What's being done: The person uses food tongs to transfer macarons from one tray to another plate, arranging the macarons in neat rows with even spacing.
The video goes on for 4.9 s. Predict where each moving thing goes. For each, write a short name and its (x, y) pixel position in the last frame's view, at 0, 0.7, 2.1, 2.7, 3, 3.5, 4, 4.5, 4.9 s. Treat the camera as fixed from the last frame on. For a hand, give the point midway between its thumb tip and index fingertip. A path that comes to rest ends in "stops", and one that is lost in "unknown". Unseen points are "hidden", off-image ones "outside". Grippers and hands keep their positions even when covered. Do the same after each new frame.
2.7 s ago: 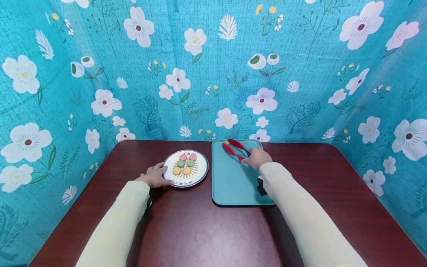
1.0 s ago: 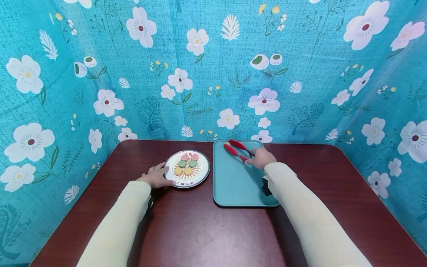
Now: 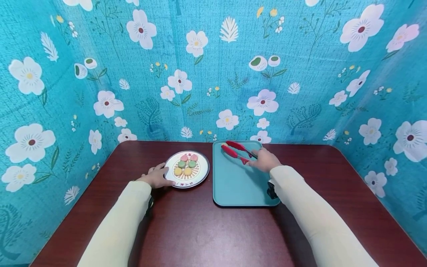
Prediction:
red-tipped metal tongs: (241, 154) (241, 156) (236, 161) (229, 164) (225, 164) (221, 165) (215, 169) (210, 171) (207, 173)
green macaron: (224, 145) (224, 147) (214, 152) (207, 157) (203, 159) (198, 160) (192, 163) (187, 167) (185, 170)
right hand: (254, 158) (255, 160) (250, 165) (244, 168) (239, 170) (235, 170) (230, 173) (225, 175) (222, 176)

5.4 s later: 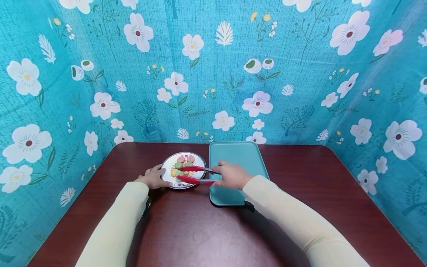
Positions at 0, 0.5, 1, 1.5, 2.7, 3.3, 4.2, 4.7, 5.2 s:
red-tipped metal tongs: (201, 176) (198, 177) (197, 177) (197, 178) (206, 172) (220, 167) (235, 167) (241, 165) (251, 163)
right hand: (216, 178) (213, 179) (212, 179) (212, 179) (220, 175) (234, 172) (250, 172) (256, 171) (268, 169)

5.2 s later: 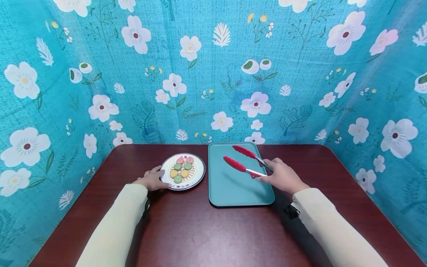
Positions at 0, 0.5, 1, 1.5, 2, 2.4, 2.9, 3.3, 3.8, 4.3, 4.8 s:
red-tipped metal tongs: (250, 164) (260, 164) (270, 163) (277, 162) (283, 161) (288, 161) (291, 162) (293, 163) stops
right hand: (266, 170) (274, 172) (282, 173) (291, 171) (296, 170) (300, 173) (302, 175) (304, 177) stops

